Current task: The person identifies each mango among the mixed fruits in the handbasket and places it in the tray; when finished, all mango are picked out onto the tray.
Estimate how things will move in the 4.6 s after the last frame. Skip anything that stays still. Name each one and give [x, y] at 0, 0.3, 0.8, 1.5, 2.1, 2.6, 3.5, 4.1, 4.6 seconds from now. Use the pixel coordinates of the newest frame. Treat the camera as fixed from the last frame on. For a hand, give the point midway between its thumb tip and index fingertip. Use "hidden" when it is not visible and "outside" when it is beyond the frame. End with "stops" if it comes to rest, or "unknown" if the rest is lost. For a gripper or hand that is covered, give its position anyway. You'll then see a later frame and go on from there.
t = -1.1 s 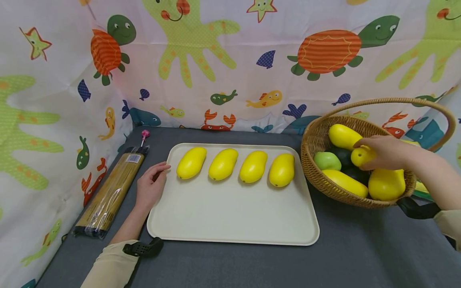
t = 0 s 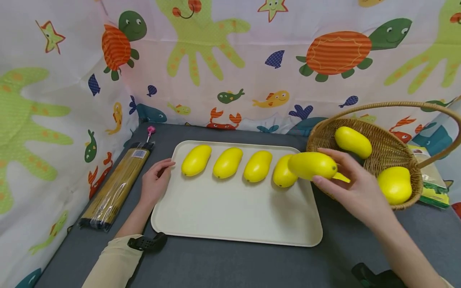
yellow mango: [313, 166] [247, 182] [199, 197] [183, 201] [183, 206] stops
right hand: [316, 163] [250, 181] [199, 199] [181, 207] [183, 215] [182, 214] [183, 213] [201, 209] [250, 193]

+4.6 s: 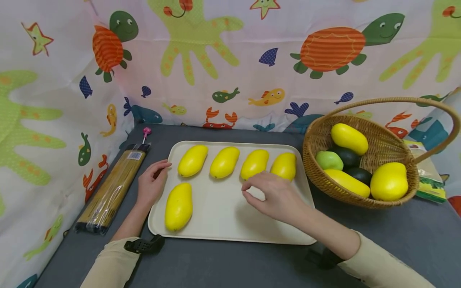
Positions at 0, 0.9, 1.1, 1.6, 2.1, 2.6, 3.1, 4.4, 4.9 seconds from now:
yellow mango: [348, 182] [348, 182] [346, 181] [341, 168] [332, 147] [272, 171] [231, 194] [214, 210] [215, 211]

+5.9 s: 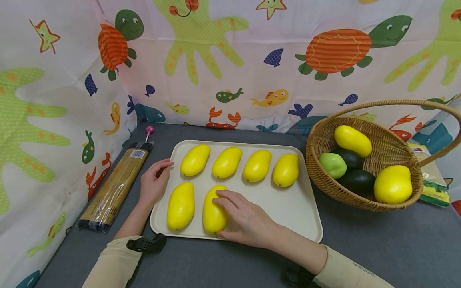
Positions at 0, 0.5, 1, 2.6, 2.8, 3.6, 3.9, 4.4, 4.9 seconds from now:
yellow mango: [393, 185] [393, 185] [393, 185] hidden [389, 184] [348, 164] [319, 176] [282, 197] [264, 207]
right hand: [217, 217] [222, 212] [247, 204] unknown

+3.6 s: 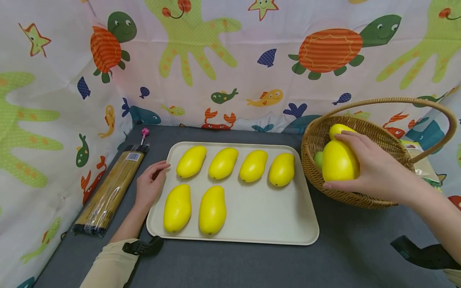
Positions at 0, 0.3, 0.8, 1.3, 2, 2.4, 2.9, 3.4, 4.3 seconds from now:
yellow mango: [341, 162] [312, 175] [276, 196] [259, 207] [252, 213] stops
right hand: [331, 161] [303, 173] [269, 194] [253, 205] [245, 211] [244, 212] [242, 212] [243, 212] [294, 172]

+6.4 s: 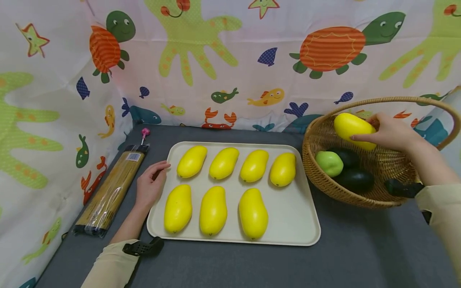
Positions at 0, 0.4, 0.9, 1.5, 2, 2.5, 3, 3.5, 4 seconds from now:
yellow mango: [356, 130] [363, 126] [344, 152] [315, 190] [292, 212] [288, 216] stops
right hand: [360, 130] [364, 122] unknown

